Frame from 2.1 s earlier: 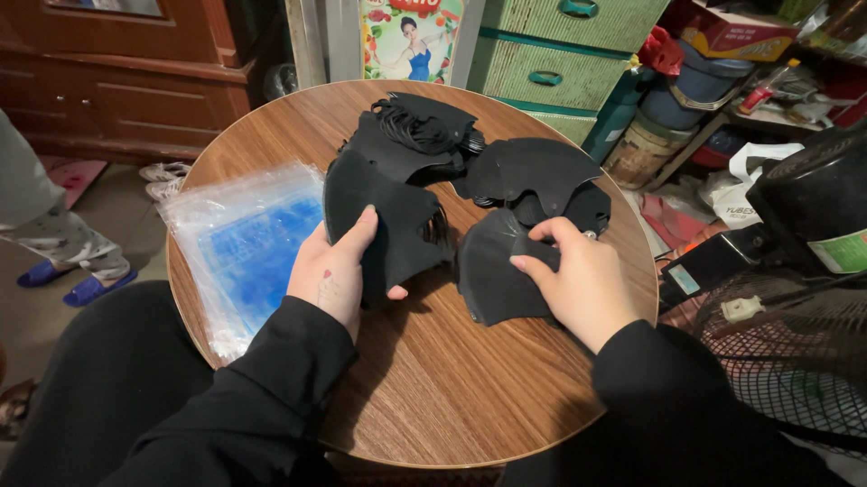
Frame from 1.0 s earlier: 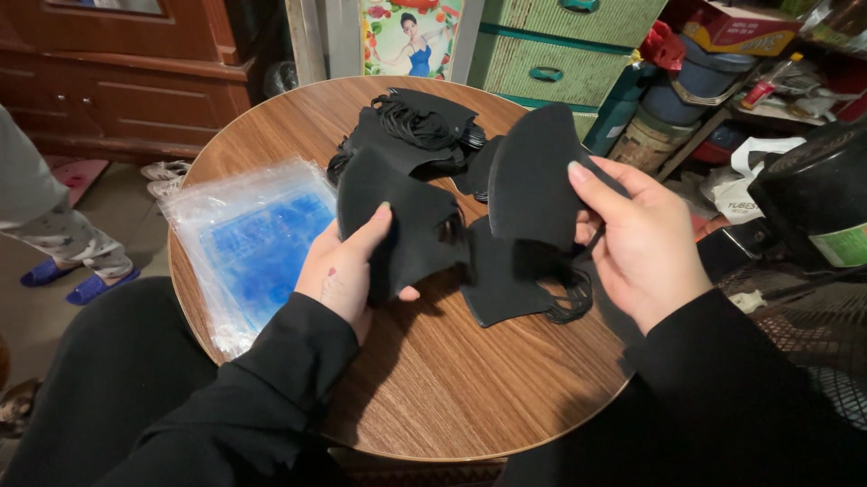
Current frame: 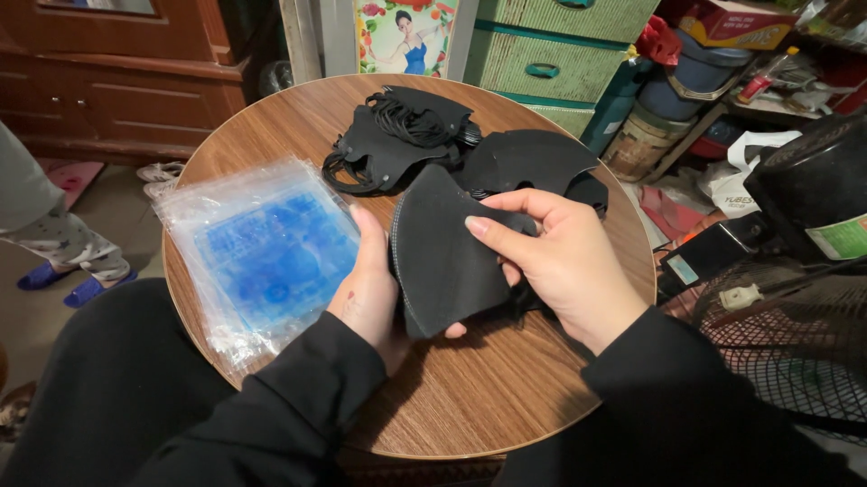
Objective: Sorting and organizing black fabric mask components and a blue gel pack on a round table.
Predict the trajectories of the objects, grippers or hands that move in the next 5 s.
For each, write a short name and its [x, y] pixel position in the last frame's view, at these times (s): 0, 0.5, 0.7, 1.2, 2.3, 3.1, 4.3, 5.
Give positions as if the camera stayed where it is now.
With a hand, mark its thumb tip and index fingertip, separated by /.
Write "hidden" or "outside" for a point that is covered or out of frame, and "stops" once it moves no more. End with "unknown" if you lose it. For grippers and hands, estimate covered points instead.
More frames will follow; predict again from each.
stack of black masks: [398, 257] [440, 271] [440, 269] [439, 268] [396, 232] [387, 239] [391, 224] [404, 276]
black folded mask: [450, 252] [454, 262] [455, 262] [453, 261] [418, 230] [398, 235] hidden hidden
black folded mask: [508, 291] [508, 291] [508, 291] [508, 291] [508, 291] [507, 269] [461, 262] [457, 272]
left hand: [368, 189]/[433, 238] [433, 193]/[473, 226] [450, 226]/[460, 242] [461, 244]/[456, 257] [399, 201]/[410, 239] [385, 204]/[395, 235] [407, 209]/[449, 253] [371, 217]/[460, 247]
right hand: [474, 224]/[478, 205] [471, 231]/[476, 208] [472, 234]/[476, 210] [458, 225]/[459, 201] [497, 241]/[502, 250] [497, 278]/[523, 247] [474, 223]/[477, 217] [469, 232]/[472, 223]

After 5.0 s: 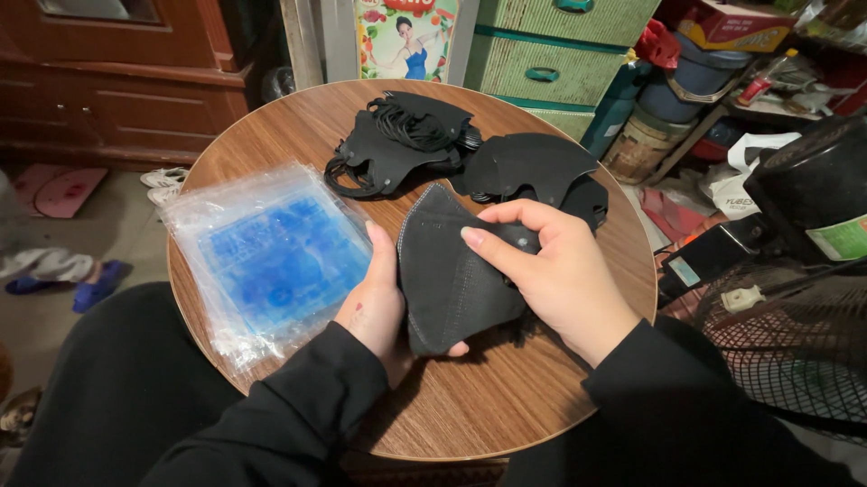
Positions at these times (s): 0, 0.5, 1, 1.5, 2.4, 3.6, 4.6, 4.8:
stack of black masks: [405, 277] [407, 275] [449, 277] [441, 270] [455, 276] [408, 245] stops
black folded mask: [455, 271] [459, 270] [463, 274] [454, 267] [463, 271] [419, 242] stops
left hand: [372, 219]/[460, 248] [379, 216]/[465, 244] [449, 237]/[479, 258] [452, 249]/[458, 260] [447, 245]/[452, 291] [393, 202]/[417, 247] [384, 201]/[409, 240] [383, 202]/[407, 239]
right hand: [469, 233]/[471, 225] [477, 233]/[480, 228] [474, 236]/[478, 234] [462, 247]/[457, 211] [454, 255]/[465, 176] [488, 268]/[512, 235] [481, 286]/[504, 232] [481, 285]/[504, 236]

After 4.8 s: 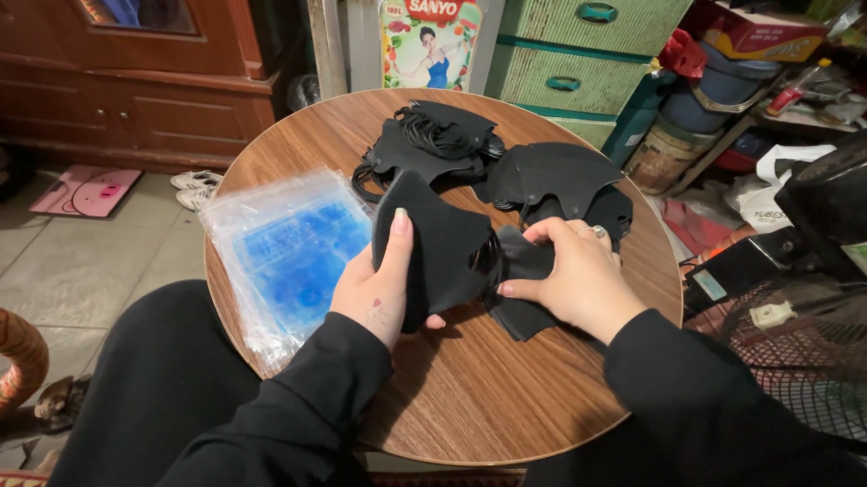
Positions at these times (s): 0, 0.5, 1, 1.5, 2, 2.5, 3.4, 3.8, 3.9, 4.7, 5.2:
stack of black masks: [431, 253] [431, 253] [427, 252] [423, 250] [422, 245] [427, 263] [464, 291] [464, 289] [462, 281] [498, 311] [545, 266]
black folded mask: [524, 275] [531, 283] [535, 279] [572, 229] [486, 269] [476, 276] [474, 288] [473, 289] [470, 278] [501, 304] [545, 255]
clear plastic bag: [290, 261] [290, 261] [290, 261] [290, 261] [290, 261] [290, 261] [290, 261] [290, 261] [290, 261] [290, 261] [314, 246]
left hand: [414, 208]/[434, 245] [416, 208]/[433, 246] [417, 204]/[434, 247] [401, 204]/[430, 235] [402, 210]/[475, 250] [400, 219]/[491, 265] [466, 262]/[477, 258] [486, 265]/[473, 294] [482, 261]/[468, 291] [494, 289]/[480, 320] [396, 309]/[375, 252]
right hand: [503, 292]/[527, 244] [519, 249]/[530, 250] [531, 240]/[535, 233] [592, 187]/[611, 167] [487, 222]/[496, 206] [474, 229]/[482, 220] [468, 240]/[480, 226] [472, 246]/[464, 232] [470, 253]/[460, 232] [502, 264]/[475, 263] [575, 211]/[546, 213]

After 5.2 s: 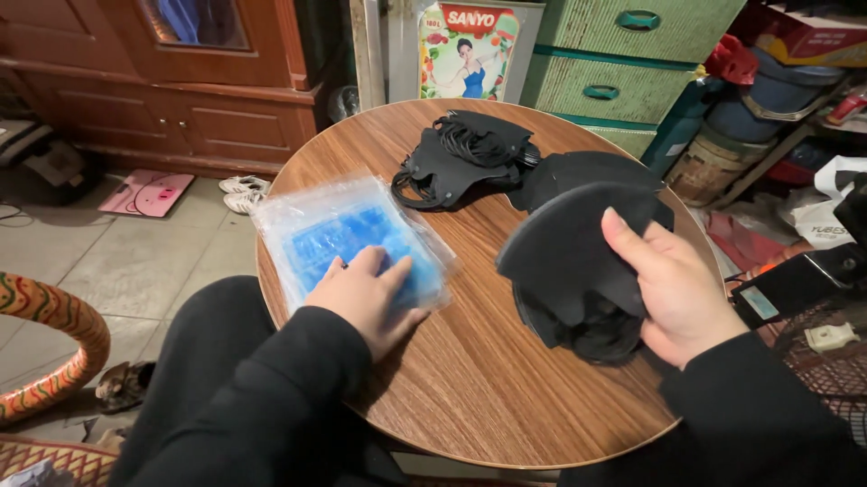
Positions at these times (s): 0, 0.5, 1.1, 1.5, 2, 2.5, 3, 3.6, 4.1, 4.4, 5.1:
stack of black masks: [576, 271] [567, 282] [494, 311] [515, 303] [531, 282] [535, 296] [519, 288] [517, 301] stops
black folded mask: [576, 260] [564, 273] [499, 302] [515, 292] [534, 271] [538, 287] [519, 277] [517, 289] stops
clear plastic bag: [352, 243] [359, 241] [463, 240] [472, 235] [476, 222] [459, 243] stops
left hand: [426, 309]/[407, 254] [403, 260]/[392, 276] [467, 309]/[480, 272] [448, 297]/[465, 262] [423, 230]/[452, 258] [404, 232]/[421, 226] [406, 250]/[411, 213] [415, 258]/[417, 226] [404, 247]/[415, 257] [409, 246]/[414, 257] [412, 261]/[407, 222]
right hand: [608, 217]/[578, 218] [581, 238]/[554, 247] [542, 259]/[491, 267] [538, 242]/[500, 254] [576, 221]/[530, 222] [567, 241]/[525, 254] [549, 235]/[520, 245] [545, 243]/[515, 251] [540, 248]/[509, 255] [543, 245]/[512, 250] [533, 248]/[508, 252]

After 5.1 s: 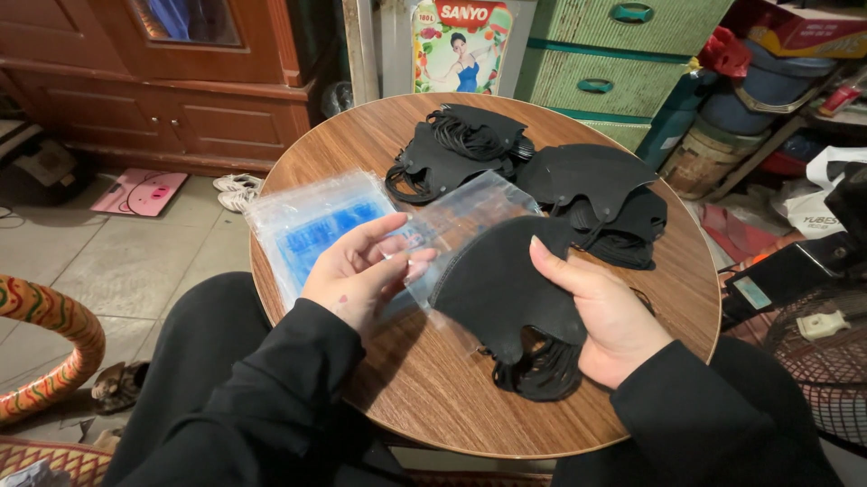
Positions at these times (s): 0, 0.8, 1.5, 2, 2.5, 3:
black folded mask: [509, 287] [504, 304] [505, 304] [509, 295] [515, 303] [523, 280]
clear plastic bag: [454, 233] [433, 260] [427, 250] [440, 241] [443, 239] [427, 190]
left hand: [408, 257]/[403, 218] [362, 227]/[372, 231] [343, 224]/[353, 227] [369, 219]/[407, 221] [387, 232]/[425, 231] [380, 179]/[405, 170]
right hand: [528, 242]/[504, 247] [515, 256]/[495, 275] [523, 258]/[491, 274] [533, 249]/[499, 263] [536, 254]/[503, 269] [549, 239]/[526, 246]

